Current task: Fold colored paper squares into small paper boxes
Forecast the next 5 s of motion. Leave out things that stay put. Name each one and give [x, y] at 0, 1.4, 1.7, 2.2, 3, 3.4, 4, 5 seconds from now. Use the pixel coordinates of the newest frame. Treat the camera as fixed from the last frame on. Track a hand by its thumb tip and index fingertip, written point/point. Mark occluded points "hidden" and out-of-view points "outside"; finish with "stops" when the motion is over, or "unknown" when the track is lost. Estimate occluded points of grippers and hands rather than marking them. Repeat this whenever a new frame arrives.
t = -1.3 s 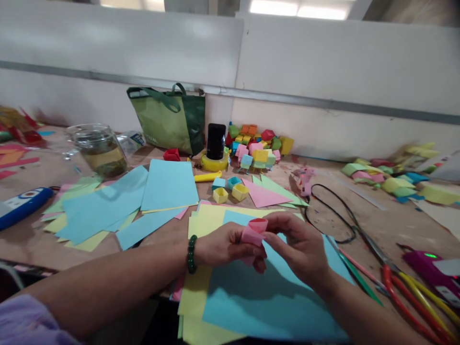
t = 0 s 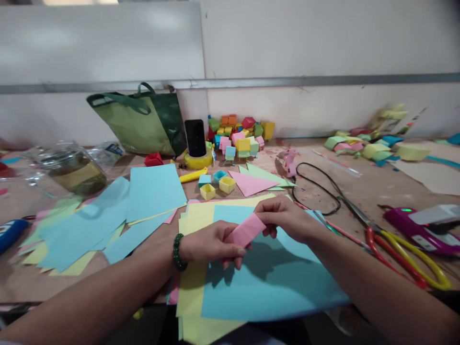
folded pink paper: [246, 232] [234, 239] [232, 234] [234, 234] [235, 231] [235, 231] [234, 239] [240, 239]
left hand: [253, 253]/[247, 250] [248, 239]/[249, 250] [248, 226]/[244, 238] [246, 226]/[245, 235] [251, 230]/[245, 242] [251, 231]/[248, 237] [244, 225]/[239, 234] [240, 234]/[238, 221]
right hand: [254, 219]/[256, 224] [253, 224]/[258, 225] [247, 222]/[255, 222] [248, 221]/[255, 210] [246, 230]/[258, 220] [251, 221]/[262, 221] [254, 225]/[259, 228] [248, 215]/[248, 212]

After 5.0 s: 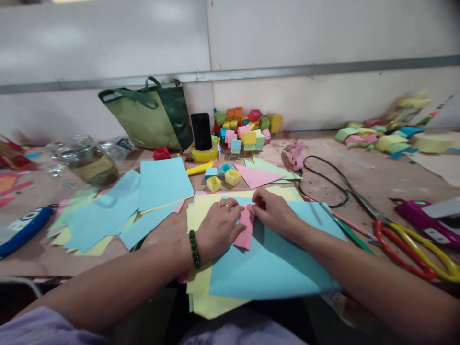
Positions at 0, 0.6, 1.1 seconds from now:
folded pink paper: [245, 228] [250, 225] [250, 218]
left hand: [245, 223]/[244, 211] [263, 274]/[255, 226] [248, 251]/[255, 225]

